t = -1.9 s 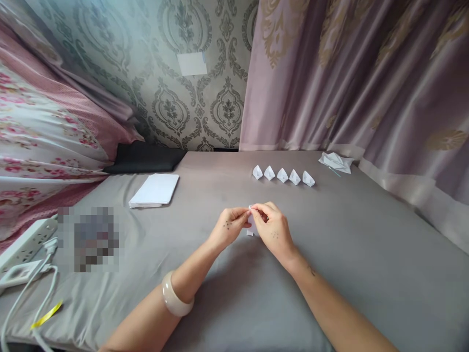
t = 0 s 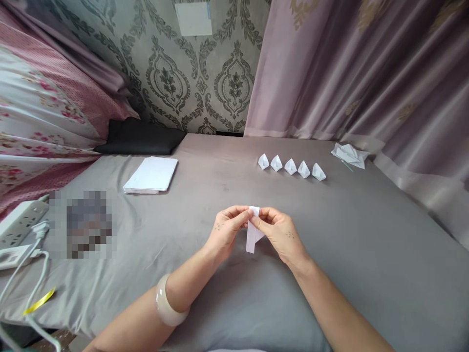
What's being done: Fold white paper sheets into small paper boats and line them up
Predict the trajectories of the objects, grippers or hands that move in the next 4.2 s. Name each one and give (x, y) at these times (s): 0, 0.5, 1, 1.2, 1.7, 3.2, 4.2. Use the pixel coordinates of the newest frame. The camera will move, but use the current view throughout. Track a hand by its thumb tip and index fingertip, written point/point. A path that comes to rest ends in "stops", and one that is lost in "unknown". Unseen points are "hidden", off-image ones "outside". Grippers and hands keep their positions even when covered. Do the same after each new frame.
white folded paper: (254, 230) (253, 233) (249, 235) (247, 234) (241, 235) (269, 240) (253, 211)
left hand: (255, 211)/(254, 212) (253, 211)/(252, 217) (251, 210)/(250, 218) (249, 210)/(249, 217) (247, 207)/(244, 215) (252, 223)/(261, 223) (247, 206)/(250, 208)
right hand: (250, 215)/(251, 215) (255, 213)/(253, 213) (255, 217)/(248, 213) (256, 219)/(246, 211) (254, 224)/(242, 220) (259, 218)/(263, 231) (249, 222)/(249, 224)

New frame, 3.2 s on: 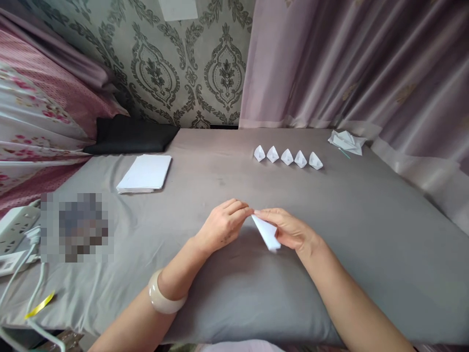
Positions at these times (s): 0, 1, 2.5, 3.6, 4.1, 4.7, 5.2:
white folded paper: (267, 232) (249, 204) (253, 206) (247, 220) (245, 218) (254, 225) (248, 228)
left hand: (249, 215)/(258, 215) (243, 199)/(246, 200) (252, 206)/(258, 201) (249, 203)/(251, 206) (246, 200)/(247, 200) (250, 205)/(250, 211) (247, 206)/(246, 213)
right hand: (256, 210)/(261, 222) (246, 215)/(246, 217) (256, 204)/(251, 199) (252, 205)/(248, 213) (249, 206)/(249, 207) (252, 205)/(251, 206) (253, 210)/(249, 212)

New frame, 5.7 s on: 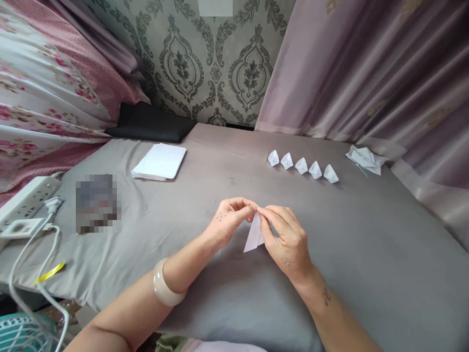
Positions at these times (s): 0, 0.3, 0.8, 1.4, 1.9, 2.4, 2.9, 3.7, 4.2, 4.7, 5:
white folded paper: (254, 233) (248, 231) (256, 228) (264, 237) (262, 233) (271, 223) (271, 223) (255, 208) (256, 208) (253, 211) (252, 212)
left hand: (258, 208)/(257, 214) (253, 206)/(256, 211) (258, 205)/(254, 211) (266, 215)/(259, 217) (258, 214)/(257, 214) (267, 213)/(267, 215) (270, 217)/(268, 218) (255, 214)/(255, 211) (254, 211)/(254, 206) (254, 212)/(254, 198) (253, 214)/(257, 204)
right hand: (267, 218)/(257, 210) (262, 223)/(252, 208) (266, 213)/(258, 210) (262, 216)/(261, 219) (262, 218)/(258, 216) (274, 204)/(270, 208) (276, 206)/(271, 209) (259, 223)/(260, 198) (262, 213)/(256, 210) stops

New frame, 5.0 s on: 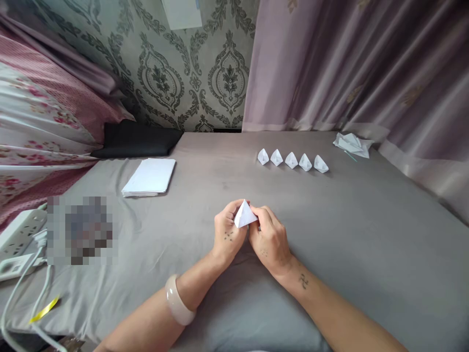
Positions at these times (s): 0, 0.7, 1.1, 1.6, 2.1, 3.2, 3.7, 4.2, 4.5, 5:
white folded paper: (245, 214) (243, 217) (246, 216) (249, 221) (253, 226) (259, 219) (257, 224) (258, 228) (254, 221) (254, 222)
left hand: (246, 217)/(250, 206) (249, 212)/(247, 204) (248, 210)/(245, 200) (243, 220)/(249, 213) (245, 220)/(258, 222) (247, 216)/(262, 216) (252, 210)/(256, 216) (258, 217)/(257, 223) (252, 211)/(252, 217) (255, 216)/(252, 223)
right hand: (254, 215)/(248, 212) (256, 220)/(244, 201) (259, 219)/(247, 201) (266, 208)/(258, 204) (263, 210)/(261, 215) (265, 206)/(255, 208) (261, 212)/(255, 221) (261, 214)/(256, 224) (259, 213)/(251, 219) (255, 214)/(254, 223)

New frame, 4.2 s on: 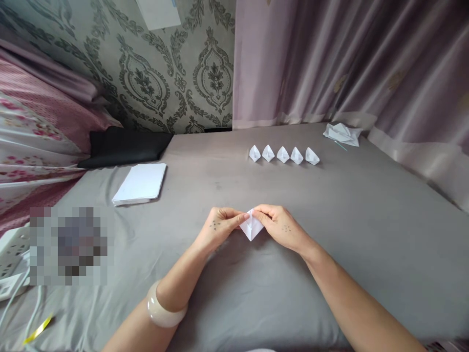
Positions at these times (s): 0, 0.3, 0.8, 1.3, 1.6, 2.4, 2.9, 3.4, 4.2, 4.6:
white folded paper: (251, 225) (247, 219) (248, 219) (250, 221) (246, 217) (241, 208) stops
left hand: (250, 214)/(250, 220) (244, 209)/(246, 215) (247, 213)/(246, 221) (254, 217)/(249, 224) (247, 212)/(246, 221) (237, 206)/(230, 213) (237, 216)/(238, 213) (238, 215)/(236, 218) (233, 205)/(232, 209) (234, 203)/(231, 209)
right hand: (253, 211)/(249, 221) (251, 210)/(244, 217) (248, 212)/(247, 221) (247, 210)/(243, 215) (245, 212)/(242, 214) (244, 202)/(245, 202) (252, 216)/(242, 214) (245, 216)/(243, 216) (250, 204)/(251, 211) (251, 205)/(252, 212)

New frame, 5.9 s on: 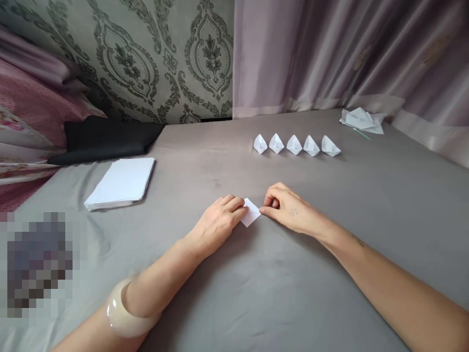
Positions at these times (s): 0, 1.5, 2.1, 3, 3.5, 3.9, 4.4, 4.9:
white folded paper: (250, 211) (240, 212) (251, 221) (245, 203) (247, 209) (245, 207) stops
left hand: (239, 212)/(249, 215) (232, 209)/(234, 211) (242, 213)/(237, 199) (241, 205)/(238, 210) (237, 213)/(235, 217) (236, 214)/(236, 219) (235, 208)/(234, 214) (235, 209)/(233, 216)
right hand: (263, 207)/(268, 207) (244, 214)/(242, 216) (251, 213)/(248, 210) (252, 202)/(251, 205) (262, 207)/(258, 217) (255, 211)/(253, 216) (253, 203)/(257, 214) (252, 203)/(258, 212)

